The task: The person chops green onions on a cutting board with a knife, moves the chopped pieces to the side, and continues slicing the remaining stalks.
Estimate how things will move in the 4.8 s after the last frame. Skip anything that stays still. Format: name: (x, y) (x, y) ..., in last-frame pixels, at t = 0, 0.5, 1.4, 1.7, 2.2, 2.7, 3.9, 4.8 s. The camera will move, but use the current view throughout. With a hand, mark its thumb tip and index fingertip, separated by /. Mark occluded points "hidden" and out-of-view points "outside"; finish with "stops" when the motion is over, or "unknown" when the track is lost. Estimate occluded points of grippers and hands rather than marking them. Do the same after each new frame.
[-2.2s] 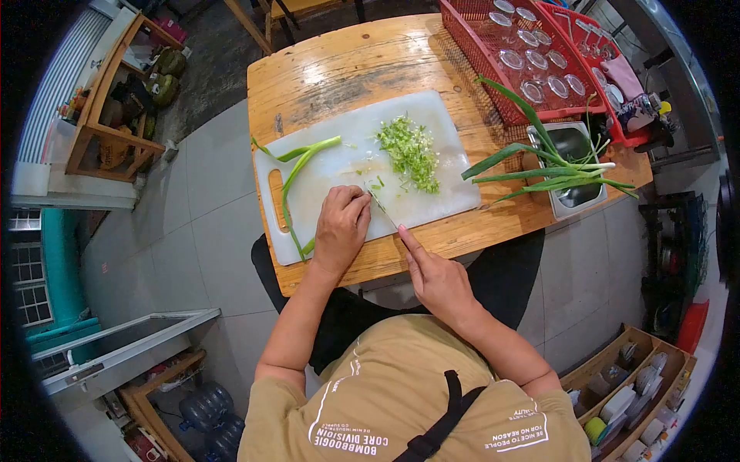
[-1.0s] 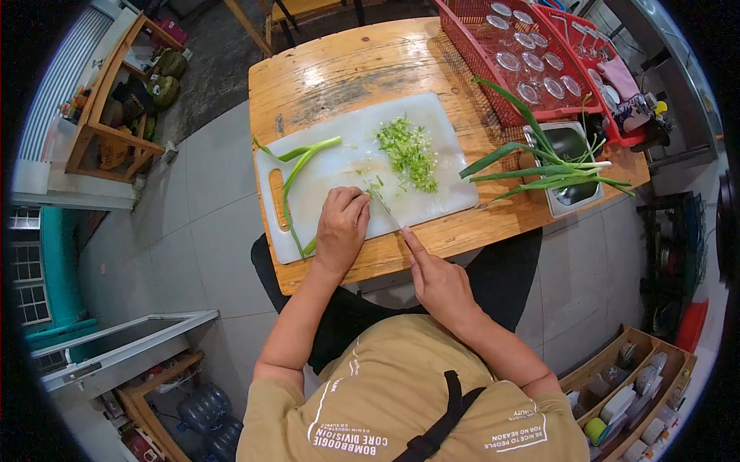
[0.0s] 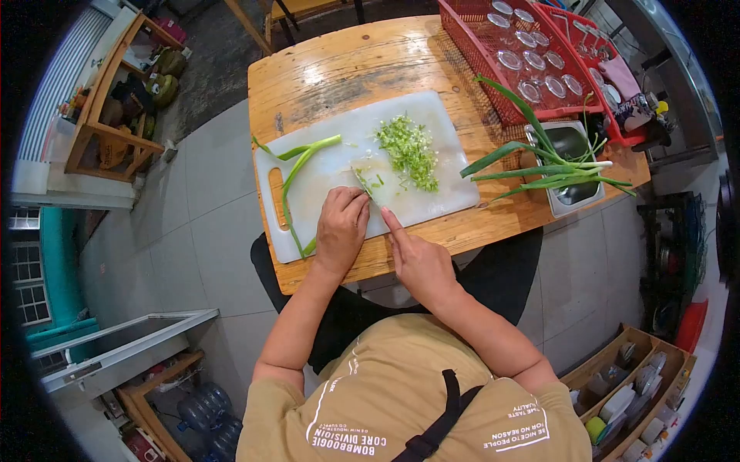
black-handled kitchen knife: (378, 206) (387, 213) (390, 225) (382, 212) (395, 226) (389, 227) (391, 217) (383, 223)
right hand: (393, 243)/(387, 206) (402, 249)/(396, 213) (403, 261)/(399, 223) (397, 250)/(391, 212) (406, 259)/(403, 222) (404, 264)/(398, 226) (402, 253)/(396, 215) (398, 260)/(394, 223)

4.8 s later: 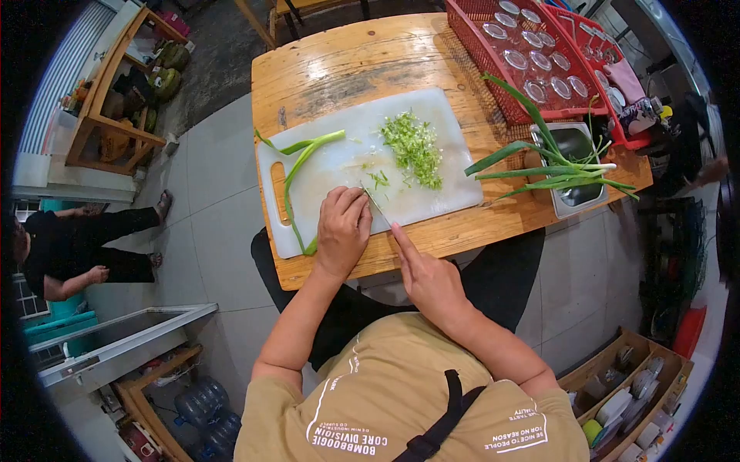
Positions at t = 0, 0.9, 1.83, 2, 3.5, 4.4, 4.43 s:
black-handled kitchen knife: (386, 219) (406, 214) (408, 207) (405, 213) (397, 205) (420, 189) (421, 190)
trimmed green onion stalk: (314, 243) (311, 243) (310, 243) (310, 243) (339, 197) (327, 216) (327, 216)
right hand: (401, 258)/(397, 220) (417, 249)/(413, 211) (422, 239)/(414, 202) (419, 245)/(413, 209) (406, 236)/(406, 201) (426, 217)/(445, 173) (427, 217)/(446, 173)

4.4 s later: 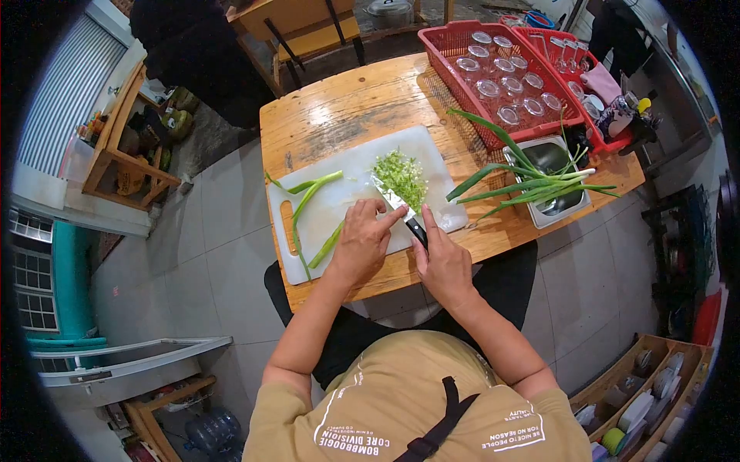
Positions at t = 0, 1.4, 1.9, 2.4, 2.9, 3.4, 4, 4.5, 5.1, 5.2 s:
black-handled kitchen knife: (406, 216) (422, 235) (444, 224) (433, 211) (435, 195) (425, 195) (407, 174) stops
trimmed green onion stalk: (328, 244) hidden hidden hidden hidden (341, 222) stops
pile of chopped green onion: (400, 178) (400, 178) (400, 178) (400, 178) (400, 178) (400, 178) (388, 175) (385, 178) (383, 180) (389, 175)
left hand: (383, 225)/(404, 204) (373, 196)/(373, 192) (367, 201)/(368, 188) (369, 198)/(364, 177) (357, 202)/(350, 184) (348, 219)/(340, 203) (349, 220)/(339, 207) stops
right hand: (414, 240)/(427, 200) (434, 252)/(440, 244) (455, 248)/(459, 228) (439, 230)/(447, 210) (441, 225)/(443, 198) (437, 230)/(439, 202) (399, 189)/(395, 160) (367, 184)/(369, 152) (368, 194)/(365, 168) (374, 191)/(372, 169)

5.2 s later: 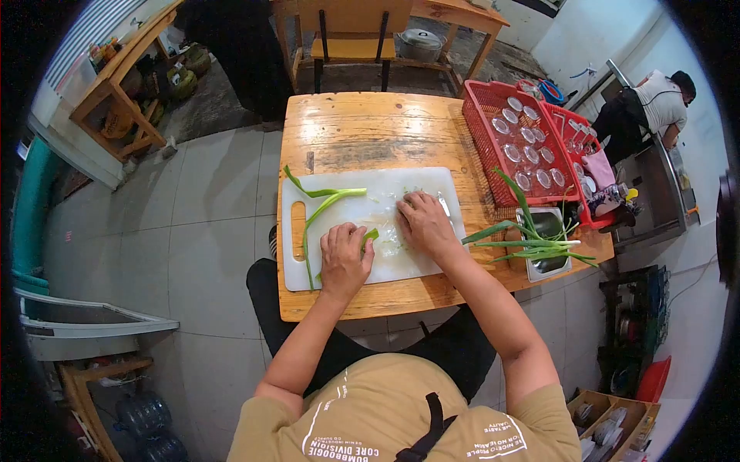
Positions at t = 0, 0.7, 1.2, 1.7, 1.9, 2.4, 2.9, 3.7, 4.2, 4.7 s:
black-handled kitchen knife: (445, 209) (445, 209) (445, 209) (445, 209) (445, 209) (445, 209) (445, 209) (461, 237) (454, 240) (441, 233)
trimmed green onion stalk: (364, 238) (363, 238) (363, 239) (364, 239) (365, 239) (358, 258) (355, 267) stops
left hand: (368, 240)/(363, 226) (369, 240)/(363, 226) (368, 241)/(362, 227) (368, 239)/(363, 225) (368, 238)/(363, 224) (382, 232)/(380, 226) (398, 227)/(398, 213) (401, 232)/(400, 209) (414, 228)/(415, 205) (416, 227)/(418, 208)
right hand: (393, 217)/(395, 196) (394, 211)/(403, 201) (410, 212)/(410, 202) (438, 222)/(432, 203) (437, 227)/(431, 210) (441, 248)/(439, 227) (436, 248)/(438, 229) (454, 260)/(461, 245) (448, 260)/(455, 244) (432, 272)/(439, 237)

